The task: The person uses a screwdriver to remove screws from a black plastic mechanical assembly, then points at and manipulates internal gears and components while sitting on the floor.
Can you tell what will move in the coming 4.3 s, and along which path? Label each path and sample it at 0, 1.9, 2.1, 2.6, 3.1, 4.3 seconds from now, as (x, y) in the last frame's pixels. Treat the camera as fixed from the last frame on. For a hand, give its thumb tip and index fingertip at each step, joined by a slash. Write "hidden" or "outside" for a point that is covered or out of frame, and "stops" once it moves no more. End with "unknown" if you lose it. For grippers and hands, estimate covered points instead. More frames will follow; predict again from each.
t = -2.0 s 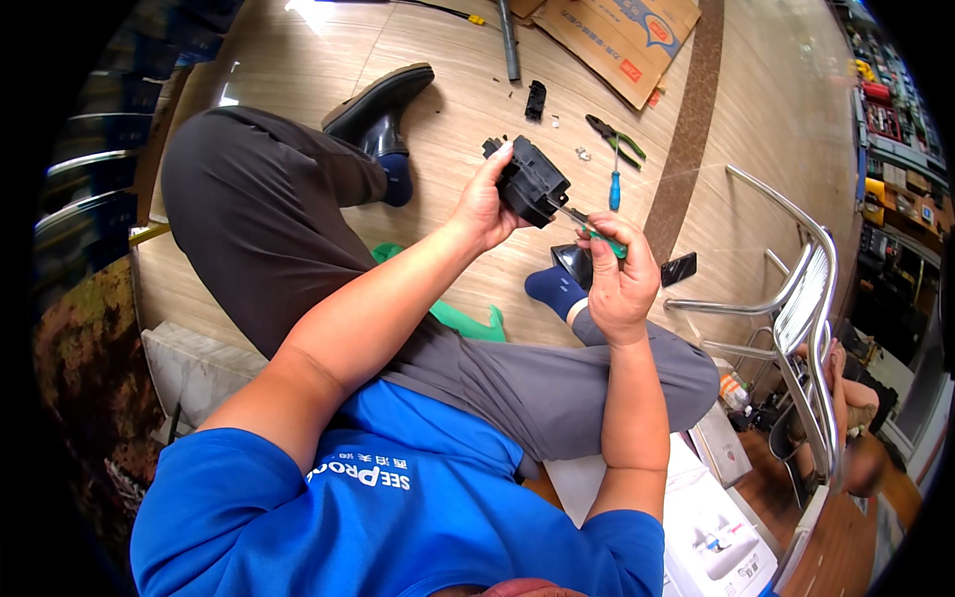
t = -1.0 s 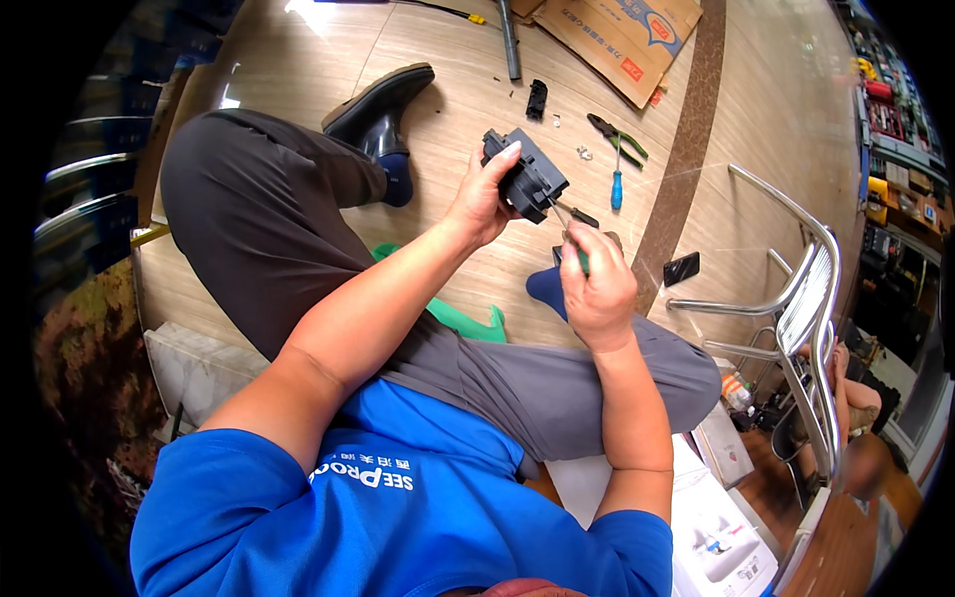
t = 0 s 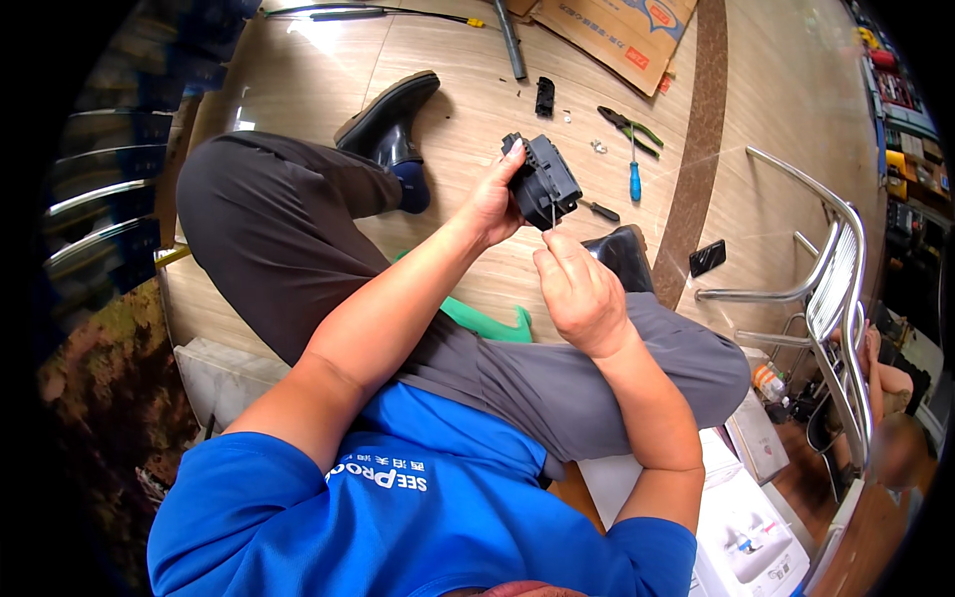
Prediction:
green-handled screwdriver: (554, 222) (515, 254) (515, 255) (514, 254) (522, 255) (639, 243)
left hand: (514, 142)/(548, 151) (487, 128)/(570, 141) (489, 127)/(573, 143) (490, 128)/(574, 145) (495, 134)/(570, 149) (497, 139)/(558, 144)
right hand: (546, 269)/(546, 249) (513, 304)/(498, 279) (513, 305)/(498, 283) (515, 302)/(500, 280) (519, 295)/(509, 272) (638, 232)/(640, 233)

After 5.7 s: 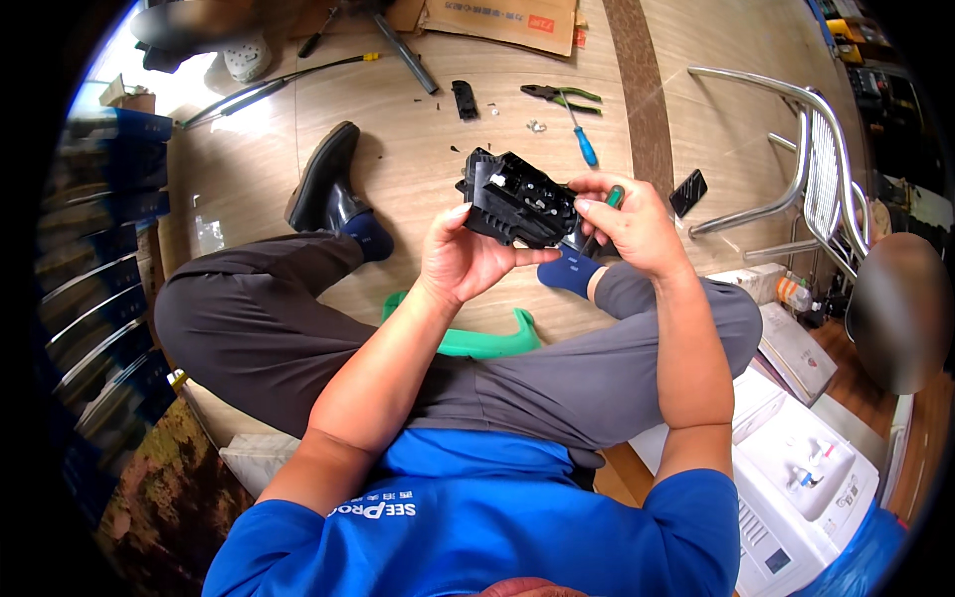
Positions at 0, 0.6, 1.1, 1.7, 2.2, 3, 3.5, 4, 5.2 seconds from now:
black plastic mechanical assembly: (519, 200) (520, 201) (520, 202) (521, 204) (520, 203) (518, 204) (516, 202) (507, 199) (495, 194)
right hand: (577, 203)/(569, 190) (576, 209)/(568, 192) (574, 211)/(568, 198) (573, 210)/(569, 199) (572, 213)/(567, 200) (571, 213)/(568, 200) (575, 206)/(569, 200) (570, 214)/(562, 199) (648, 195)/(611, 182)

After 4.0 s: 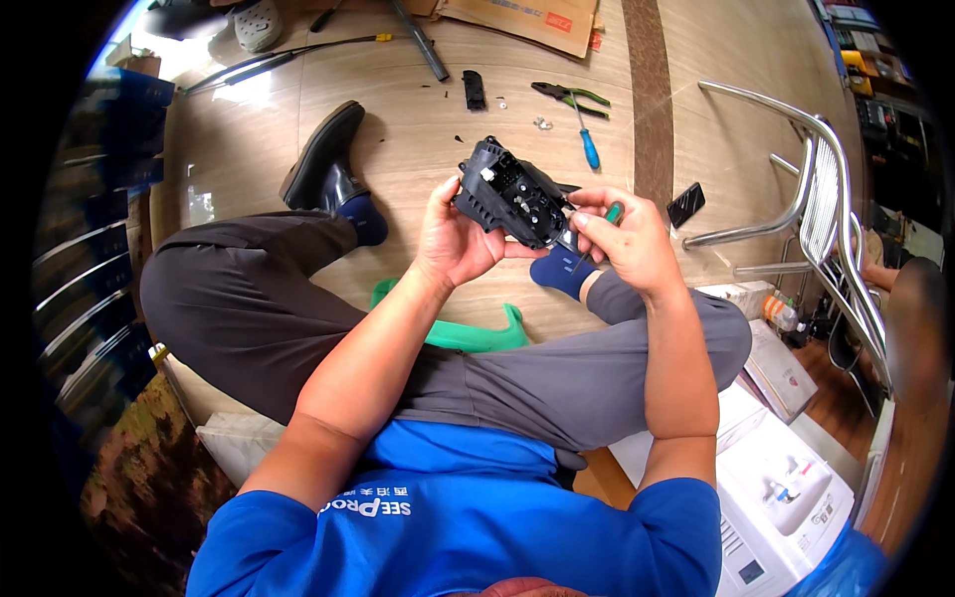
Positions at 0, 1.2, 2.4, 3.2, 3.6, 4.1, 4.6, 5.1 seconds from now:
black plastic mechanical assembly: (513, 194) (500, 188) (488, 179) (501, 176) (505, 185) (515, 229) (509, 211) (535, 197)
green-handled screwdriver: (606, 224) (616, 212) (599, 212) (609, 197) (627, 198) (617, 207) (585, 207) (589, 190)
left hand: (453, 171)/(522, 164) (440, 167)/(511, 158) (426, 161)/(500, 147) (435, 162)/(500, 150) (443, 162)/(512, 154) (470, 185)/(537, 189) (448, 166)/(523, 168) (460, 168)/(538, 176)
right hand: (577, 216)/(569, 200) (660, 205)/(624, 189) (639, 192)/(604, 185) (652, 177)/(618, 174) (677, 183)/(642, 172) (632, 214)/(634, 189) (594, 210)/(588, 195) (581, 189)/(573, 175)

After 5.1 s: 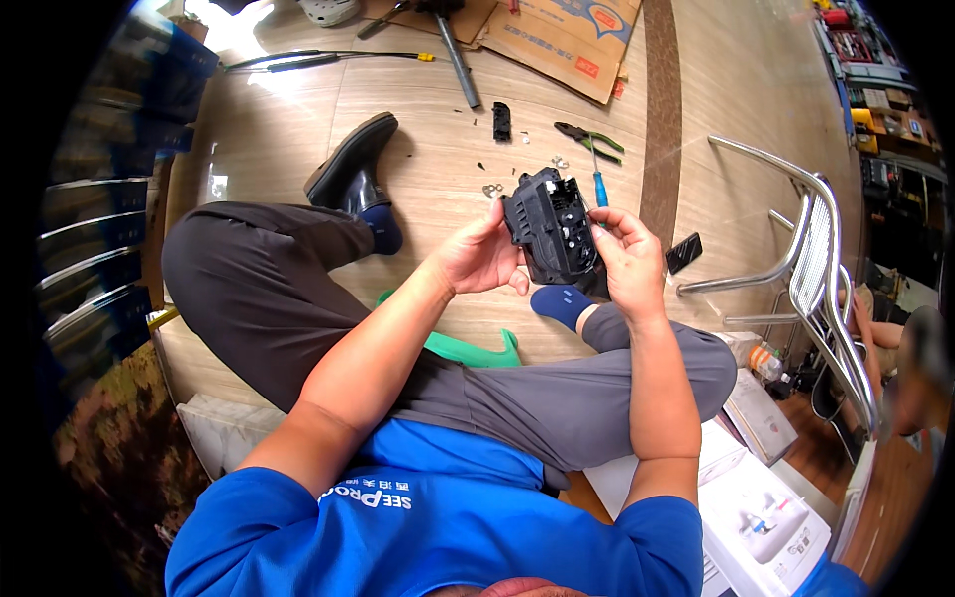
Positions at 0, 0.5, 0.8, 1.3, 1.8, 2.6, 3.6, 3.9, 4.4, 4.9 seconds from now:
black plastic mechanical assembly: (551, 227) (528, 220) (506, 211) (501, 202) (504, 197) stops
green-handled screwdriver: (600, 227) (577, 211) (564, 203) (535, 241) (537, 238) (527, 231) (523, 227) (517, 216) (517, 209) (511, 209)
left hand: (488, 191)/(555, 209) (477, 186)/(550, 199) (469, 183)/(524, 196) (481, 184)/(515, 185) (506, 200)/(506, 178) (526, 224)/(492, 184) (524, 224)/(473, 181) (525, 226)/(468, 176) (532, 232)/(482, 178) (524, 230)/(490, 183)
right hand: (593, 225)/(587, 211) (563, 221)/(555, 208) (565, 222)/(563, 201) (549, 251)/(539, 233) (547, 250)/(538, 229) (533, 244)/(526, 224) (528, 244)/(524, 220) (524, 242)/(519, 213) (540, 247)/(527, 217) (531, 245)/(520, 212)

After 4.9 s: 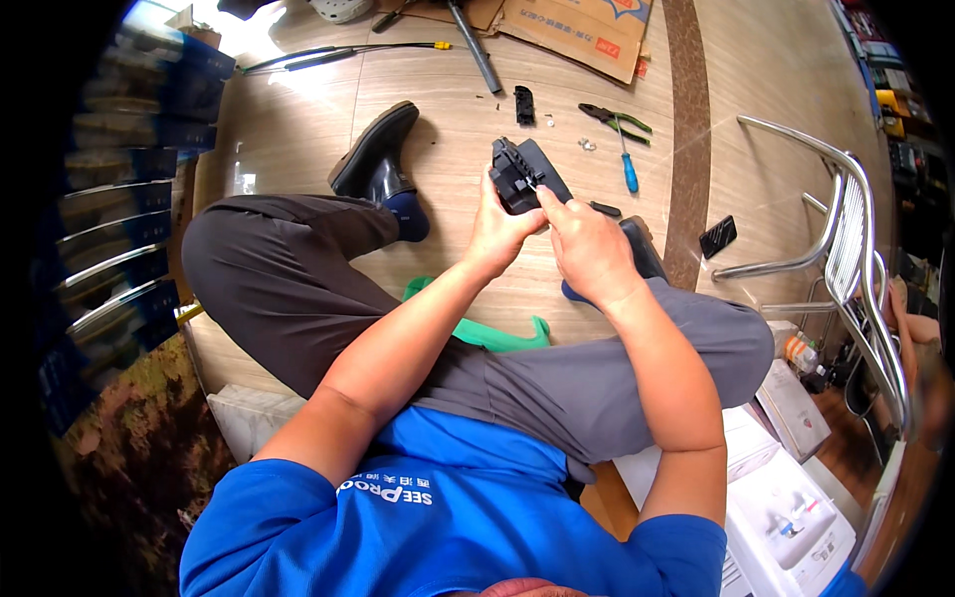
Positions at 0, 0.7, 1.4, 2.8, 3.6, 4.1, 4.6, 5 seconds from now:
green-handled screwdriver: (534, 190) (535, 191) (524, 177) hidden hidden (563, 187) (549, 201) (540, 197)
left hand: (549, 212)/(513, 165) (543, 205)/(516, 169) (544, 199)/(518, 169) (547, 208)/(519, 168) (532, 195)/(519, 183) (518, 180)/(517, 172) (507, 166)/(521, 167) (516, 174)/(519, 159)
right hand: (557, 226)/(544, 193) (547, 216)/(541, 188) (547, 213)/(533, 179) (559, 217)/(546, 191) (550, 212)/(543, 202) (573, 196)/(562, 178) (567, 221)/(553, 199) (564, 227)/(550, 201)

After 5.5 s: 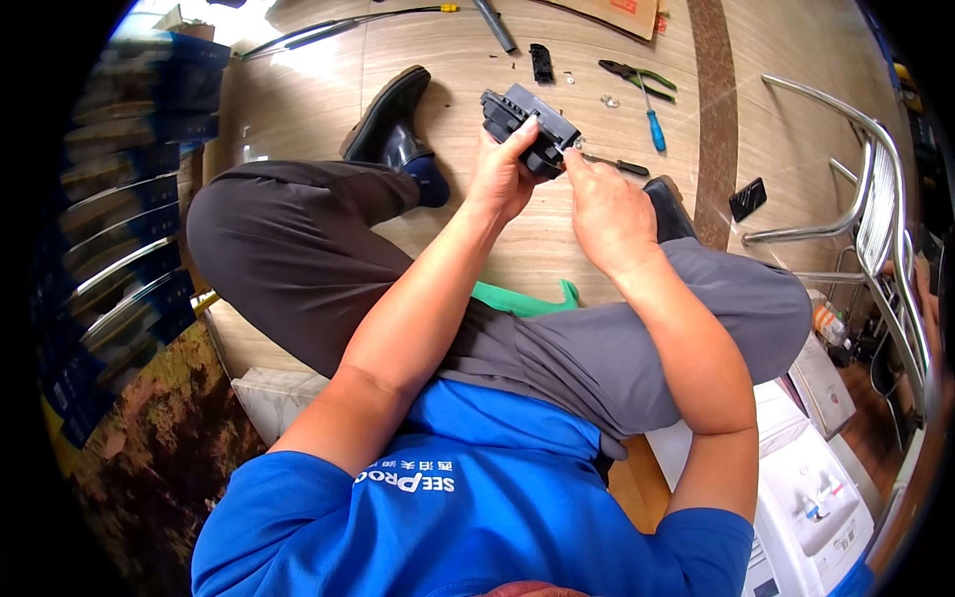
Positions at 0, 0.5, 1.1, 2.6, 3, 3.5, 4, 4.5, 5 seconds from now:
black plastic mechanical assembly: (531, 127) (530, 126) (542, 126) (556, 128) stops
green-handled screwdriver: (563, 151) (577, 151) (596, 151) (582, 153) stops
left hand: (536, 122)/(531, 111) (544, 115)/(527, 105) (523, 102)/(557, 106) (526, 100)/(568, 102) (528, 99)/(569, 102) (529, 101)/(567, 102) (531, 101)/(569, 103) (533, 102)/(569, 105) (542, 103)/(572, 105)
right hand: (582, 186)/(573, 154) (575, 174)/(571, 147) (613, 177)/(601, 153) (603, 187)/(592, 157) (602, 190)/(592, 160) (602, 189)/(592, 161) (601, 192)/(590, 162) stops

